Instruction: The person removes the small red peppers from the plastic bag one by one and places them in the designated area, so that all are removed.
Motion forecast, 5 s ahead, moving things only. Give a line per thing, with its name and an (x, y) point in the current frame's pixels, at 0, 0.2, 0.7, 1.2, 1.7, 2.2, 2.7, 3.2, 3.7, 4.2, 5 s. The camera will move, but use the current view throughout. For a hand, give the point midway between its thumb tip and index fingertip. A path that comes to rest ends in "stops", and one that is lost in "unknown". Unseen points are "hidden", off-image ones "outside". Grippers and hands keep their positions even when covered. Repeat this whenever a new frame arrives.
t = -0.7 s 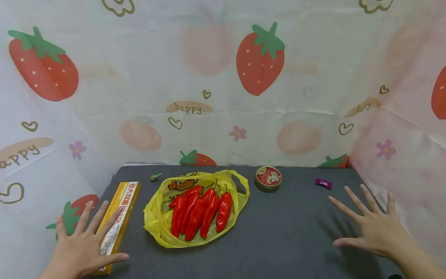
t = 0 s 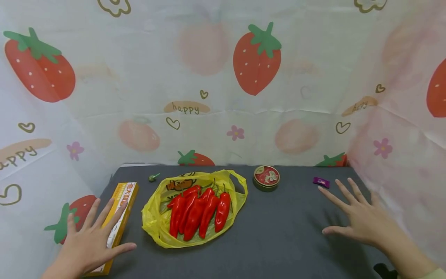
red chili pepper: (223, 211) (223, 211) (223, 211) (223, 211) (223, 211) (223, 211) (223, 211) (225, 211) (232, 204) (250, 202) (285, 202)
left hand: (135, 215) (140, 206) (149, 192) (154, 197) (154, 200) stops
right hand: (312, 203) (305, 198) (282, 191) (258, 188) (238, 189) (224, 190) (217, 193) (217, 197) (226, 189) (239, 187) (275, 186)

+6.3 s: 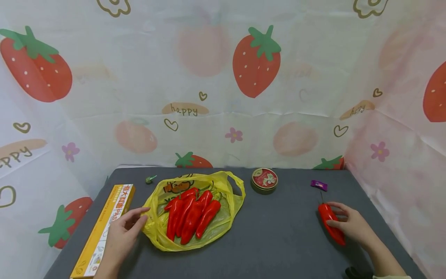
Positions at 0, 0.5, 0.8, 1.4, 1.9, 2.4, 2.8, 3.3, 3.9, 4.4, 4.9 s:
red chili pepper: (332, 223) (335, 228) stops
red chili pepper: (208, 219) (208, 219) (208, 219) (208, 219) (208, 219) (208, 219) (208, 219) (208, 219) (207, 218) (207, 222) (215, 212)
right hand: (316, 207) (318, 211) (321, 207) (299, 194) (272, 192) (250, 190) (234, 190) (218, 196) (208, 199) (206, 202) (212, 190)

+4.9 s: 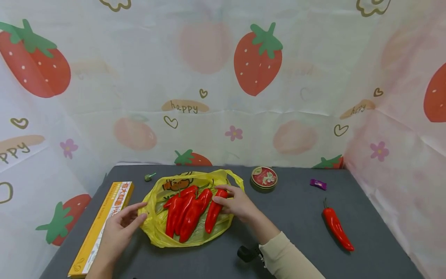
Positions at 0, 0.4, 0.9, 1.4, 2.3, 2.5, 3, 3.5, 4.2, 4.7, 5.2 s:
red chili pepper: (215, 210) (226, 205) (247, 207) (275, 212) (315, 225) (320, 226) (326, 228) stops
right hand: (212, 189) (223, 184) (240, 184) (267, 189) (298, 205) (302, 207) (307, 209) (308, 205) (282, 190) (261, 189) (238, 187)

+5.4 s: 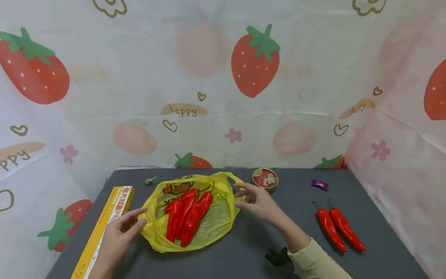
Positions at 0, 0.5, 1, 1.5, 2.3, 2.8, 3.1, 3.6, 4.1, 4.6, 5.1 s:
red chili pepper: (192, 225) (192, 225) (192, 225) (191, 225) (215, 214) (236, 206) (254, 208) (268, 208) (282, 214) (296, 221) (313, 227)
right hand: (230, 191) (212, 196) (198, 198) (193, 202) (205, 189) (227, 182) (241, 186) (255, 186) (266, 193) (279, 199) (294, 207)

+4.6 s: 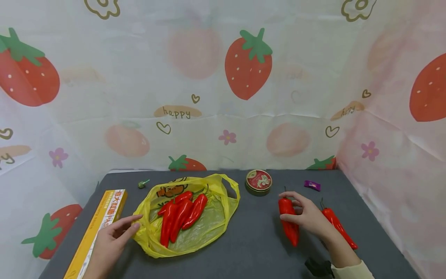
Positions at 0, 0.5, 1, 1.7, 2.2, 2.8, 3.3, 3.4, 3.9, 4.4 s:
red chili pepper: (289, 222) (306, 227) stops
right hand: (273, 200) (288, 207) (293, 211) (294, 208) (278, 192) (247, 186) (225, 185) (222, 186) (210, 186) (202, 190)

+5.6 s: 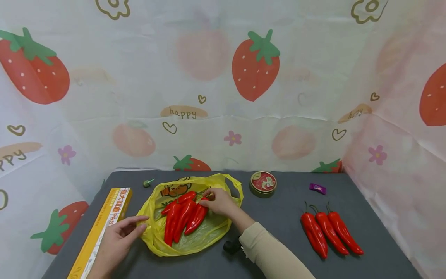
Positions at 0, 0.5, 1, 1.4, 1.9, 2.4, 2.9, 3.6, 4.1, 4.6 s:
red chili pepper: (198, 215) (205, 217) (223, 211) (234, 209) (256, 213) (273, 221) (290, 229) (302, 232) (304, 234) (303, 236)
right hand: (200, 195) (202, 193) (213, 189) (224, 189) (245, 192) (261, 199) (275, 208) (283, 212) (284, 215) (272, 206)

